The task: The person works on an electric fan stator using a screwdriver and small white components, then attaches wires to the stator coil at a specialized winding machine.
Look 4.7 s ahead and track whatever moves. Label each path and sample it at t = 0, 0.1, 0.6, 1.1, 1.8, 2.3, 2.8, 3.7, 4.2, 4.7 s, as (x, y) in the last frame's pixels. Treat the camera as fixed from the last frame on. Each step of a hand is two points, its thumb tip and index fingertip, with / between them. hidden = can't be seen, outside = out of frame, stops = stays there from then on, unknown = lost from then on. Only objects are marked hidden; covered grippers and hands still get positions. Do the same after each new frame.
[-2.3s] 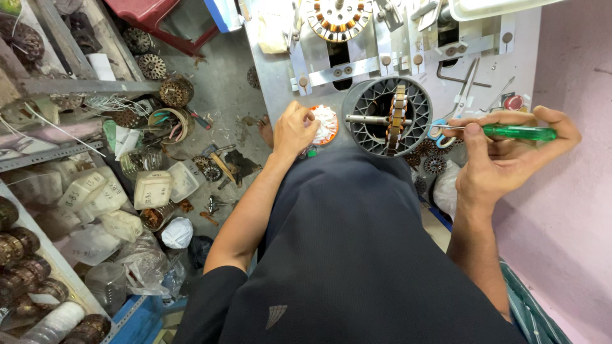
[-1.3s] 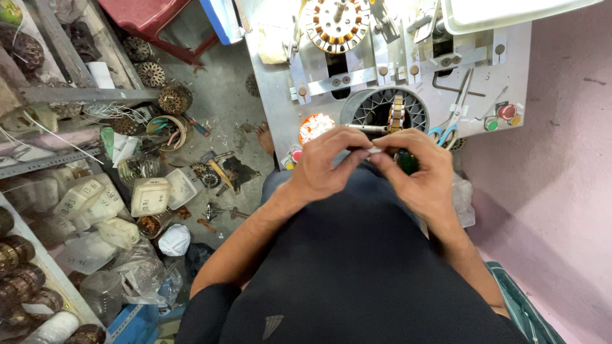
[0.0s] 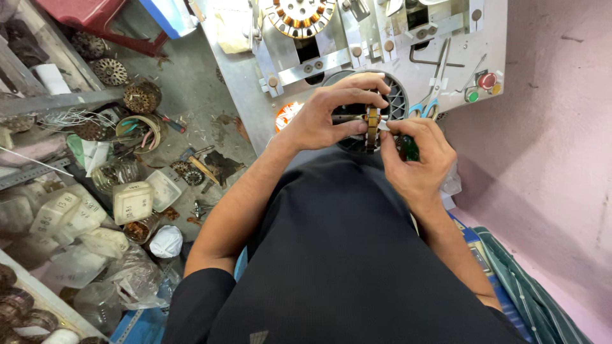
green-handled screwdriver: (408, 148) (407, 147) (397, 136) (403, 111) (418, 93) (430, 54) (434, 50) stops
copper-wound fan stator with shaft: (372, 124) (372, 124) (370, 120) (364, 120) (360, 118) (371, 93) (361, 95) (393, 89) (380, 87) (382, 83)
left hand: (368, 131)/(383, 102) (368, 132)/(381, 104) (366, 125)/(380, 101) (362, 128)/(377, 98) (352, 119)/(372, 91) (347, 74)/(364, 52) (342, 78)/(352, 63) (363, 60)/(373, 53) (345, 73)/(347, 64) (285, 111)/(284, 103)
right hand: (386, 130)/(395, 123) (386, 131)/(393, 124) (382, 126)/(383, 117) (379, 125)/(381, 112) (401, 102)/(408, 79) (421, 61)/(438, 38) (556, 38)/(573, 33) outside outside outside

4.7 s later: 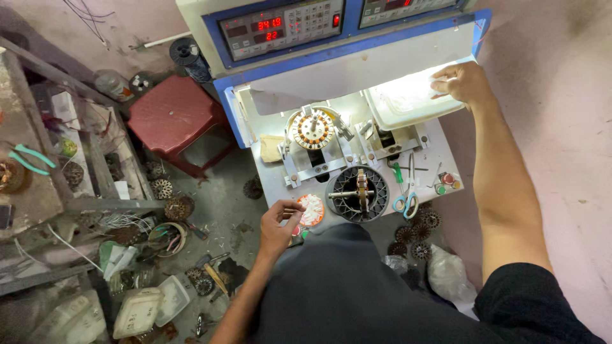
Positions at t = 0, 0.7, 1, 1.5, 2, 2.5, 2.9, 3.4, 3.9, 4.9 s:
bunch of white insulation papers: hidden (437, 82) (423, 100) (377, 194) (386, 214) (397, 214) (388, 214) (377, 215) (407, 198) (459, 93)
small white insulation piece: hidden hidden hidden hidden (375, 215) (363, 211) (352, 200) (354, 200) (355, 201) (360, 202)
left hand: (300, 211)/(299, 207) (345, 199)/(346, 190) (376, 186)/(374, 169) (379, 204)/(384, 195) (372, 217)/(376, 208) (359, 213)/(355, 206) (351, 201)/(346, 198) (352, 202)/(348, 196) (352, 203)/(349, 198) (357, 205)/(354, 199)
right hand: (435, 87)/(435, 78) (431, 79)/(430, 71) (423, 100)/(423, 93) (385, 188)/(371, 181) (381, 174)/(390, 199) (406, 167)/(411, 205) (362, 204)/(355, 199) (369, 193)/(362, 197) (409, 163)/(410, 178) (483, 69)/(466, 80)

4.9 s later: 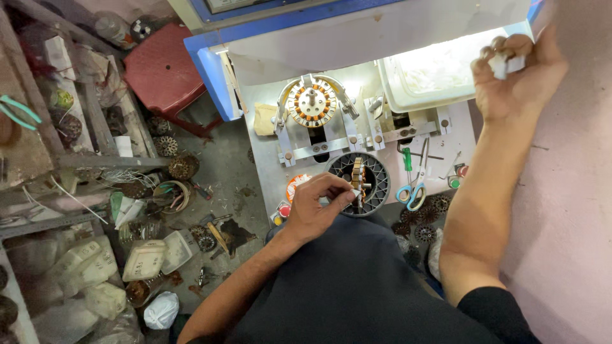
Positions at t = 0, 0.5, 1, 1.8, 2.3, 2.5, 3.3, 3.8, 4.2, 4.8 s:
bunch of white insulation papers: (506, 65) (381, 209) (383, 209) (384, 217) (385, 202) (383, 198) (380, 204) (380, 211) hidden hidden
left hand: (351, 195)/(348, 187) (348, 197)/(344, 189) (352, 203)/(349, 195) (348, 210)/(349, 204) (348, 190)/(349, 184) (347, 190)/(348, 185) (364, 202)/(368, 191) (357, 191)/(356, 184) (353, 190)/(353, 187) (351, 200)/(351, 195)
right hand: (548, 33)/(519, 49) (381, 192)/(379, 190) (359, 201)/(360, 196) (358, 206)/(356, 195) (364, 187)/(365, 179) (363, 186)/(365, 176) (405, 164)/(370, 159) (383, 181)/(369, 171) (364, 196)/(366, 190) (360, 198)/(362, 192)

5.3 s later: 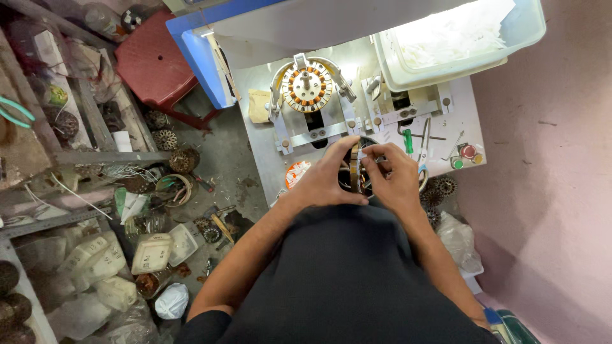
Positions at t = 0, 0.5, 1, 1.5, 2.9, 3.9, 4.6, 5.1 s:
left hand: (366, 202)/(357, 135) (366, 201)/(353, 140) (348, 169)/(345, 161) (371, 188)/(371, 180) (354, 174)/(356, 164) (346, 170)/(345, 152) (369, 184)/(367, 176) (368, 187)/(370, 176)
right hand: (366, 159)/(367, 150) (360, 165)/(361, 157) (362, 166)/(362, 159) (402, 139)/(365, 142) (365, 167)/(365, 156) (364, 165)/(365, 157) (397, 142)/(362, 131) (394, 143)/(368, 160)

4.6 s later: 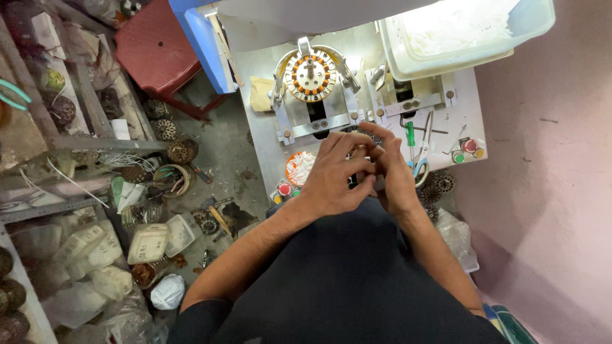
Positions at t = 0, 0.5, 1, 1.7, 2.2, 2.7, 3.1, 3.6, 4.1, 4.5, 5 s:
left hand: (371, 178)/(370, 170) (371, 180)/(374, 169) (358, 165)/(356, 156) (351, 173)/(351, 168) (366, 189)/(357, 129) (370, 196)/(358, 131) (371, 172)/(370, 158) (373, 187)/(374, 178) (361, 157)/(358, 149) (362, 161)/(361, 157) (353, 169)/(354, 165)
right hand: (400, 137)/(365, 126) (397, 139)/(370, 155) (368, 166)/(370, 159) (365, 170)/(364, 156) (363, 151)/(363, 145) (364, 158)/(364, 150) (399, 140)/(379, 125) (399, 145)/(373, 130) (381, 161)/(377, 151) (373, 163)/(374, 157) (364, 168)/(364, 154)

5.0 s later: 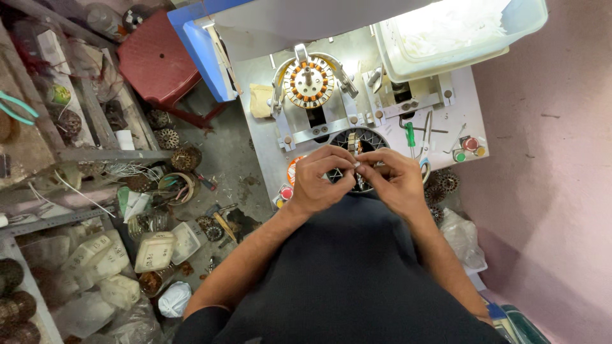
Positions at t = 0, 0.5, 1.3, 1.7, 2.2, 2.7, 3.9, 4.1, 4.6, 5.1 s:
left hand: (350, 169)/(351, 165) (369, 191)/(355, 136) (373, 188)/(369, 153) (377, 188)/(380, 173) (357, 159)/(360, 146) (359, 160)/(355, 150) (365, 193)/(351, 136) (364, 188)/(350, 137) (370, 196)/(353, 135) (278, 78)/(258, 70)
right hand: (362, 168)/(362, 154) (362, 154)/(360, 146) (395, 132)/(371, 143) (405, 130)/(368, 140) (368, 170)/(368, 162) (369, 163)/(372, 155) (359, 158)/(359, 152) (358, 159)/(357, 152) (358, 160)/(358, 154) outside

